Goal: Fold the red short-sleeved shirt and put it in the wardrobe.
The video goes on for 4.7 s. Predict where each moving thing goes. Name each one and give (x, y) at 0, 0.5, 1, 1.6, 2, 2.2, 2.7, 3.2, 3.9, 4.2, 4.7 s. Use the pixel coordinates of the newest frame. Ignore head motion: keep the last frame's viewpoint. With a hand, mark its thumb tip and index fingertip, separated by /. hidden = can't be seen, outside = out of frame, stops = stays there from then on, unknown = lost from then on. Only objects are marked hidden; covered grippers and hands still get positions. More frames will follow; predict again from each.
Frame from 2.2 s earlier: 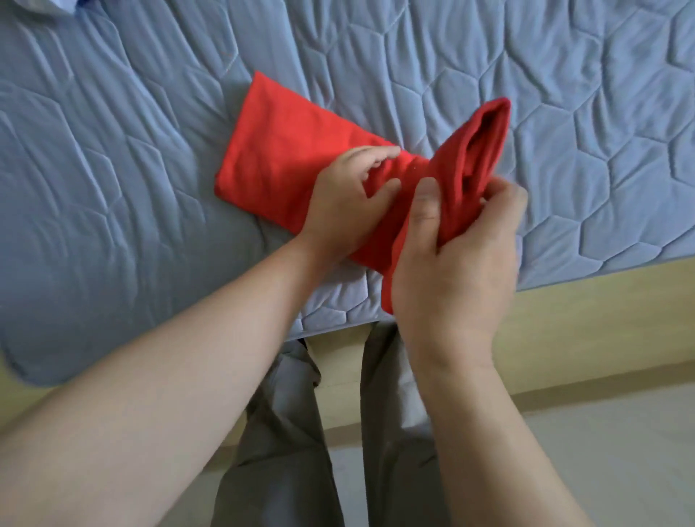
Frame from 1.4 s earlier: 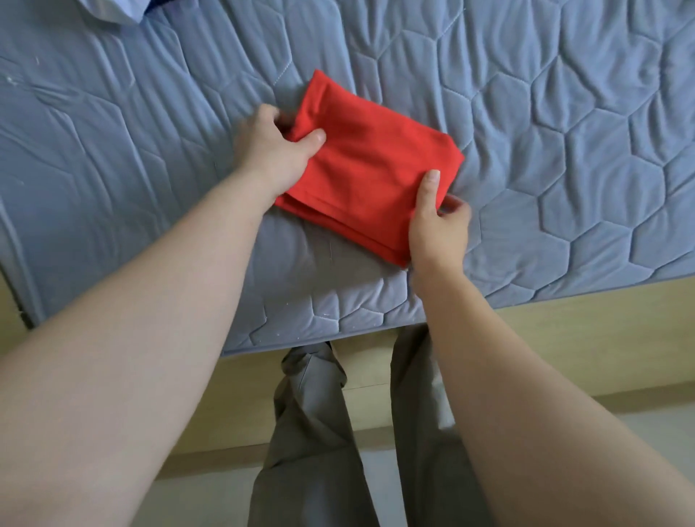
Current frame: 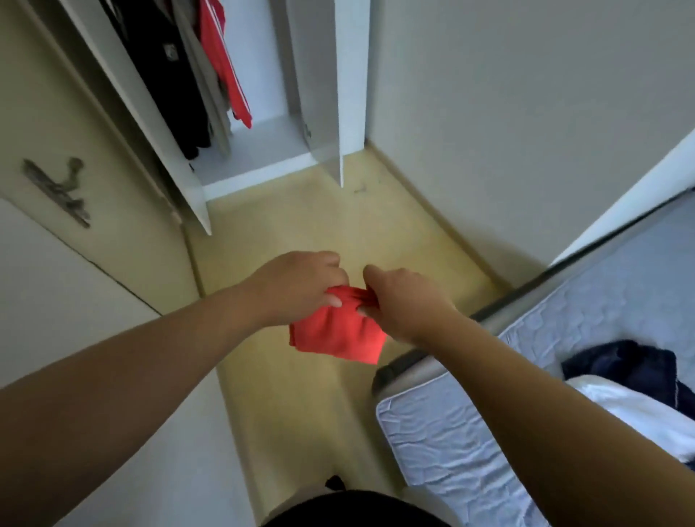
red short-sleeved shirt: (339, 327) (227, 136) outside outside outside outside outside outside outside outside hidden
left hand: (344, 302)/(343, 286) (206, 119)/(212, 113) outside outside outside outside outside outside outside outside outside
right hand: (358, 305)/(377, 289) (238, 114)/(242, 102) outside outside outside outside outside outside outside outside outside

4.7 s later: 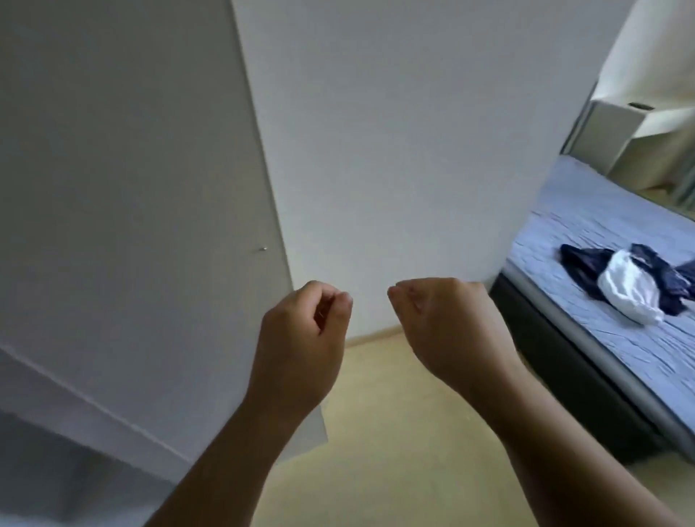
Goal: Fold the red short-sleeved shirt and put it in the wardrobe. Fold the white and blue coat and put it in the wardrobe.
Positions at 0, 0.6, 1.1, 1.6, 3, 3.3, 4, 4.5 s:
white and navy zip jacket: (633, 283) (633, 283) (633, 283) (633, 283) (649, 275) (688, 268) outside outside
left hand: (345, 295)/(344, 315) outside outside outside (669, 274)/(667, 273) outside outside outside
right hand: (400, 283)/(430, 323) outside outside outside outside/(694, 303) outside outside outside

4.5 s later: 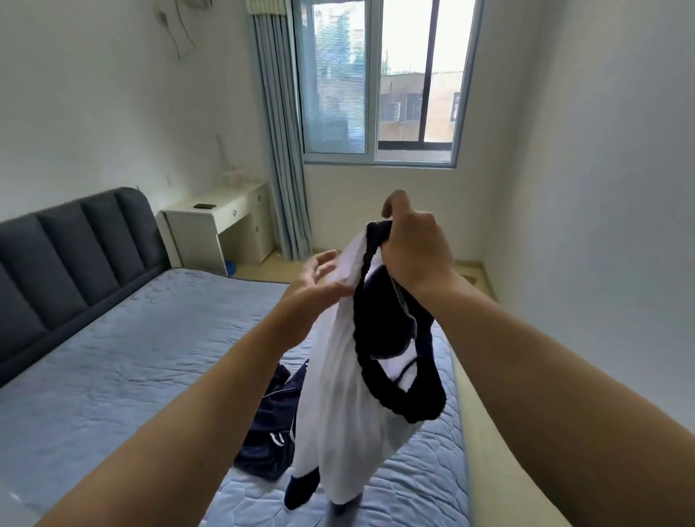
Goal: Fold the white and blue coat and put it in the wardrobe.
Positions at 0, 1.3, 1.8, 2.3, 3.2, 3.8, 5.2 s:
white and navy zip jacket: (353, 391) (414, 378) (415, 382) (371, 361) (388, 373) (411, 308) (382, 473)
left hand: (353, 286)/(340, 258) (422, 276)/(425, 235) (439, 234)/(414, 229) (351, 212)/(335, 207) (297, 287)/(301, 288) (352, 226)/(359, 226) outside
right hand: (401, 231)/(389, 214) (475, 237)/(473, 216) (419, 295)/(442, 285) (422, 323)/(434, 329) (486, 296)/(489, 296) (484, 224)/(480, 225) outside

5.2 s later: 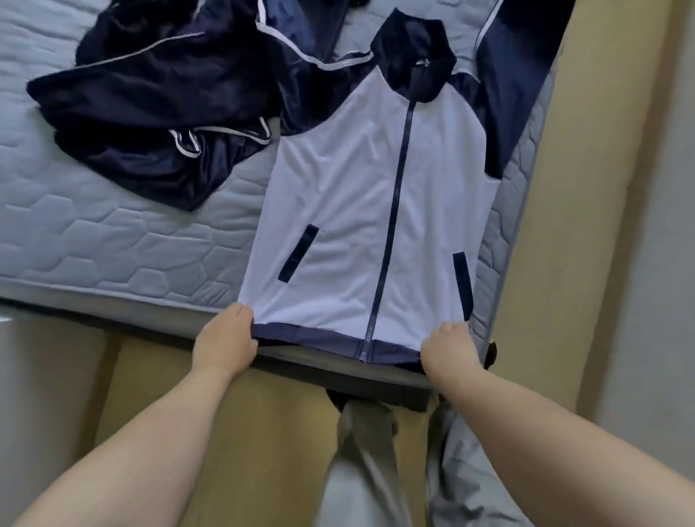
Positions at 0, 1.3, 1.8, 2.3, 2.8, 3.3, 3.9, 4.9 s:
white and navy zip jacket: (380, 212) (427, 119) (588, 7) (431, 141) (375, 212) (377, 208) (374, 207) (353, 205)
left hand: (247, 336)/(246, 329) (506, 115)/(495, 101) unknown
right hand: (439, 356)/(439, 348) outside outside (464, 211)/(454, 200) (452, 255)/(426, 252) (466, 118)/(442, 114) (431, 121)/(418, 120) (264, 57)/(272, 54)

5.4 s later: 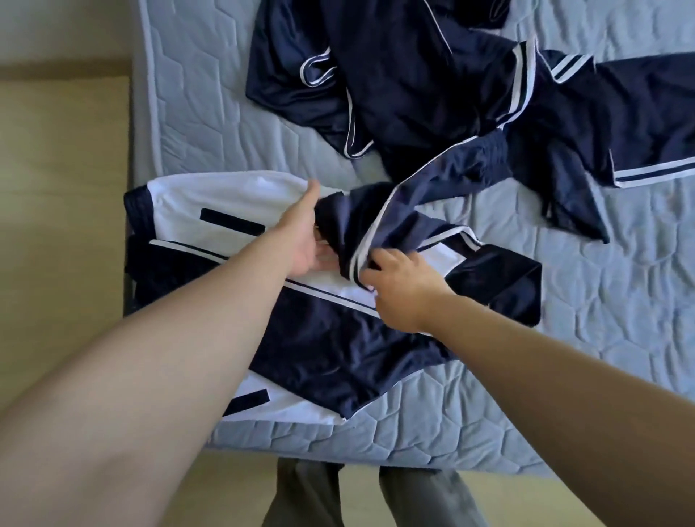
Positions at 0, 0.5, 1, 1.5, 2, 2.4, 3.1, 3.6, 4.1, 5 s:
white and navy zip jacket: (331, 293) (319, 302) (306, 296) (284, 299) (268, 292) (280, 289) (300, 289) (309, 295) (315, 292) (347, 298)
left hand: (322, 181)/(347, 214) (327, 273)/(338, 258) (200, 318)/(223, 326) (192, 330)/(214, 356) (178, 369)/(164, 365) (160, 351)/(134, 351) (272, 328)/(263, 293) (423, 370)/(411, 351) (474, 368)/(455, 346) (491, 377)/(490, 376)
right hand: (380, 294)/(362, 279) (393, 211)/(398, 209) (294, 365)/(255, 331) (308, 297)/(286, 262) (279, 262)/(280, 224) (307, 290)/(310, 259) (396, 284)/(399, 262) (487, 263)/(497, 246) (443, 220)/(447, 229) (499, 240)/(517, 251)

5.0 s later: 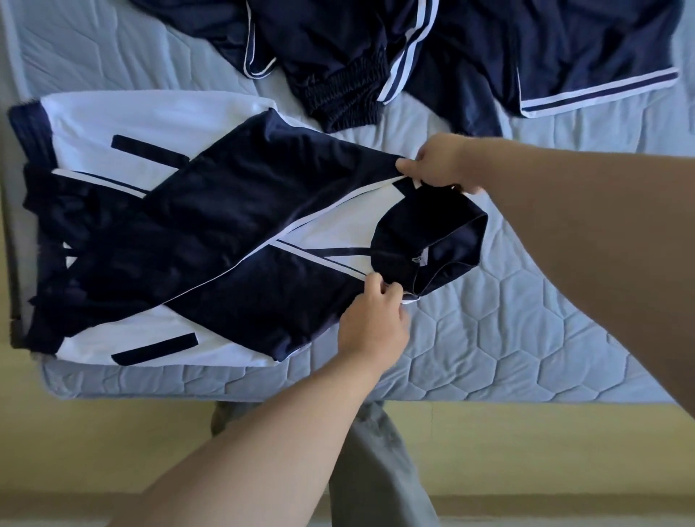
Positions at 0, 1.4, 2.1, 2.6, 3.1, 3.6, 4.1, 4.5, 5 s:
white and navy zip jacket: (244, 228) (134, 246) (159, 223) (149, 229) (160, 241) (153, 251) (146, 244) (152, 254) (110, 367)
left hand: (393, 304)/(392, 303) (113, 300)/(112, 315) (257, 324)/(242, 297) (40, 335)/(78, 297) (46, 310)/(94, 304) (54, 341)/(79, 333) (73, 327)/(95, 313) (77, 338)/(127, 303) (9, 411)/(73, 409)
right hand: (401, 165)/(424, 180) (107, 184)/(103, 164) (216, 193)/(232, 198) (276, 321)/(224, 298) (271, 331)/(225, 302) (237, 351)/(236, 306) (267, 349)/(223, 316) (255, 368)/(215, 333) (173, 397)/(201, 384)

